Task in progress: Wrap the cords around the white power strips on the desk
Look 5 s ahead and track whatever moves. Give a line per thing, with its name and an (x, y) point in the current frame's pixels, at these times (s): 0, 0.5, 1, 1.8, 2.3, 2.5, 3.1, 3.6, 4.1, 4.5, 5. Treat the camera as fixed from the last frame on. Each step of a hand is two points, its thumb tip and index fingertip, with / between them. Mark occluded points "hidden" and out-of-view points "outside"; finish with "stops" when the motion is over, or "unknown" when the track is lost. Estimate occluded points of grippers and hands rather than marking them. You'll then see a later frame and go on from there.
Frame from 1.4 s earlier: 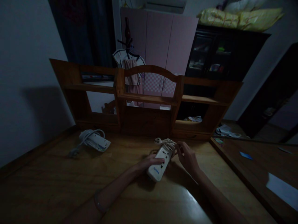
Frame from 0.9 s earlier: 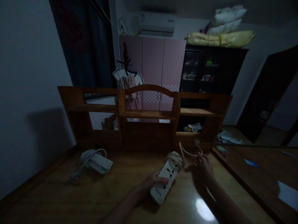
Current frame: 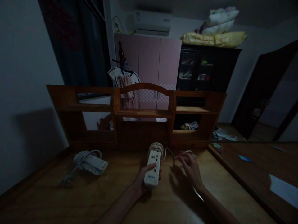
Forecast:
white power strip with cord: (153, 167) (161, 177) (163, 182) (162, 178) (161, 181) (160, 184) (156, 177) (160, 182) (160, 180) (160, 182) (160, 183)
left hand: (155, 164)/(159, 166) (162, 177)/(167, 177) (164, 176)/(169, 183) (166, 180)/(167, 177) (166, 182)/(167, 180) (163, 174)/(167, 186) (159, 167)/(165, 177) (164, 174)/(167, 176) (163, 171)/(166, 176) (164, 175)/(167, 179) (165, 177)/(166, 180)
right hand: (180, 157)/(180, 157) (177, 160)/(172, 161) (189, 152)/(185, 148) (177, 160)/(174, 160) (177, 163)/(175, 161) (181, 160)/(180, 156) (180, 160)/(177, 151) (174, 164)/(174, 152) (178, 159)/(172, 161) (178, 159)/(175, 154) (177, 162)/(178, 148)

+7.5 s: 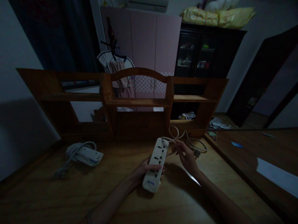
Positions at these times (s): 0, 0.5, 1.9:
left hand: (161, 167)/(162, 161) (162, 172)/(164, 165) (163, 173)/(165, 168)
right hand: (178, 148)/(174, 142) (178, 149)/(174, 142) (177, 155)/(171, 142)

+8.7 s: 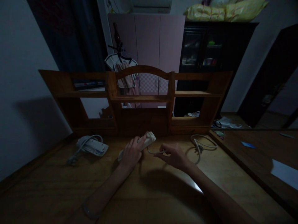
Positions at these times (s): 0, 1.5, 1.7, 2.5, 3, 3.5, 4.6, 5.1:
white power strip with cord: (138, 146) (146, 158) (147, 158) (146, 158) (146, 158) (146, 157) (147, 151) (158, 167)
left hand: (137, 150)/(146, 135) (153, 146)/(148, 139) (154, 147)/(152, 141) (154, 149)/(151, 143) (153, 148)/(151, 144) (151, 146)/(150, 141) (151, 154)/(155, 138) (161, 173)/(165, 165)
right hand: (157, 156)/(161, 154) (157, 149)/(159, 142) (158, 148)/(158, 144) (157, 146)/(157, 147) (157, 146)/(160, 150) (158, 146)/(161, 149) (157, 158)/(158, 157) (163, 148)/(171, 151)

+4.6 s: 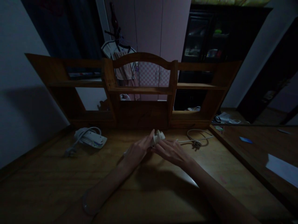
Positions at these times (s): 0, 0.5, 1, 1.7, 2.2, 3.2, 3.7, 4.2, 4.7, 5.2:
white power strip with cord: (146, 144) (157, 160) (150, 141) (142, 142) (144, 149) (147, 153) (150, 155) (151, 153) (152, 156) (152, 155)
left hand: (150, 147)/(155, 131) (160, 165)/(165, 158) (154, 150)/(149, 134) (149, 146)/(149, 129) (149, 154)/(154, 135) (156, 158)/(157, 142) (162, 158)/(162, 145) (158, 160)/(160, 149) (162, 169)/(164, 144) (155, 164)/(160, 147)
right hand: (156, 151)/(158, 150) (163, 141)/(171, 145) unknown

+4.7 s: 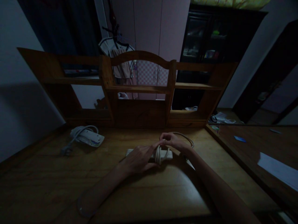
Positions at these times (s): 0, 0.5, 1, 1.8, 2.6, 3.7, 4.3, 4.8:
white power strip with cord: (150, 154) (150, 154) (156, 152) (144, 146) (145, 147) (146, 141) (138, 135) (131, 127)
left hand: (159, 167)/(162, 143) (153, 162)/(158, 146) (157, 157)/(157, 147) (149, 140)/(145, 136) (152, 142)/(146, 135) (152, 140)/(143, 129) (145, 134)/(136, 125) (137, 130)/(123, 118)
right hand: (161, 144)/(161, 142) (160, 142)/(162, 142) (162, 139)/(165, 142) (154, 142)/(162, 145) (155, 139)/(165, 146) (154, 138)/(164, 146) (158, 137)/(163, 142) (165, 133)/(167, 135)

